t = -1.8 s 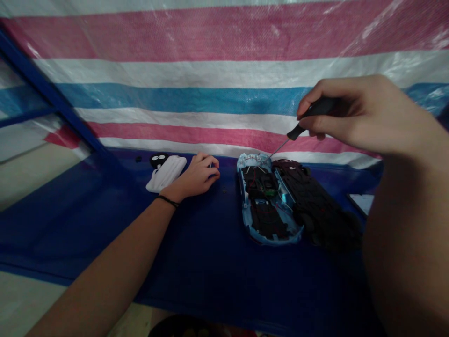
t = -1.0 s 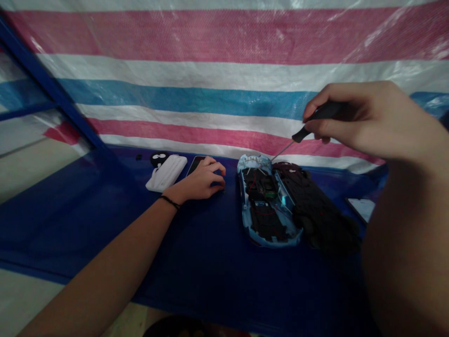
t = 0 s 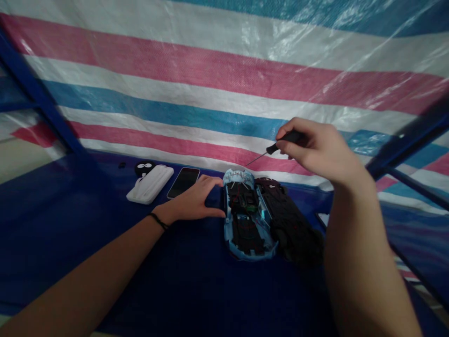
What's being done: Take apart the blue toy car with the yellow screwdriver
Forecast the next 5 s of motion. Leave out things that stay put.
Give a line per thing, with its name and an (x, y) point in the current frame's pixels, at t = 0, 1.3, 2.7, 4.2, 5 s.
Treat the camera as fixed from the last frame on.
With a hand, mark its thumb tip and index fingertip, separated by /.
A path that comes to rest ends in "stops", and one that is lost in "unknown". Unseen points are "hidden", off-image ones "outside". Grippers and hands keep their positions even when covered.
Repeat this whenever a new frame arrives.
black and yellow screwdriver: (275, 147) (265, 158) stops
left hand: (227, 216)/(224, 189) (232, 228)/(227, 205) stops
right hand: (275, 145)/(277, 143) (267, 155)/(263, 156) (264, 151)/(259, 148) (264, 154)/(260, 151) (261, 155)/(257, 150)

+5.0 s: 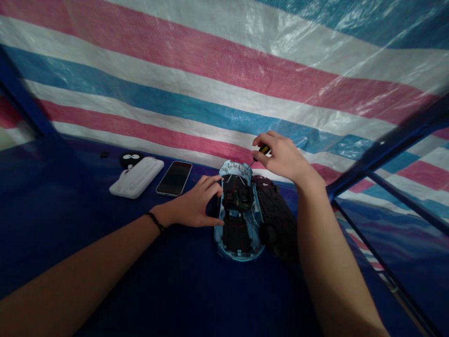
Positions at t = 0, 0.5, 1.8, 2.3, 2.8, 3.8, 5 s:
left hand: (223, 226)/(218, 201) (224, 226)/(218, 201) (209, 184)/(200, 190) (203, 197)/(194, 200) (189, 195)/(183, 197) (198, 202)/(194, 204) (202, 191)/(204, 196)
right hand: (256, 153)/(252, 148) (258, 153)/(253, 146) (253, 151)/(256, 146) (257, 148)/(260, 147) (259, 146)/(263, 145) (260, 148)/(267, 145) (264, 146)/(265, 145)

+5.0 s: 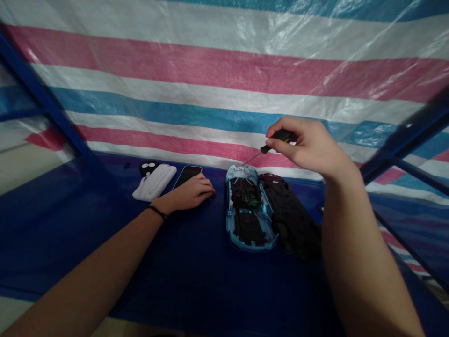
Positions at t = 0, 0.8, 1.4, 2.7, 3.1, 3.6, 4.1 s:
black and yellow screwdriver: (268, 147) (271, 146) (265, 152) (263, 160) stops
left hand: (212, 193)/(214, 197) (206, 196)/(214, 203) (231, 225)/(230, 194) (232, 225)/(228, 200) stops
right hand: (265, 144)/(267, 143) (269, 141)/(269, 142) (267, 150)/(262, 147) (265, 159)/(262, 158) stops

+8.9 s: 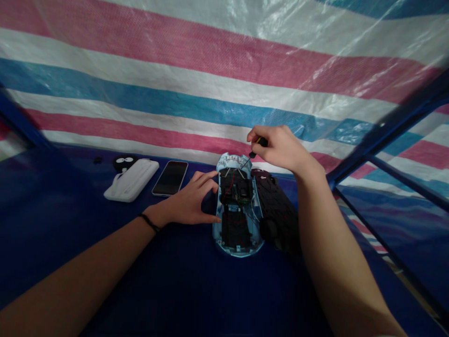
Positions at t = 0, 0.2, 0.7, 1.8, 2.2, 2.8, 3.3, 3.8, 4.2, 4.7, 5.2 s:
right hand: (256, 147)/(248, 146) (255, 147)/(249, 147) (255, 148)/(249, 149) (254, 152)/(245, 148) (251, 153)/(243, 146) (247, 151)/(241, 146) (245, 151)/(239, 143) (247, 149)/(242, 143) stops

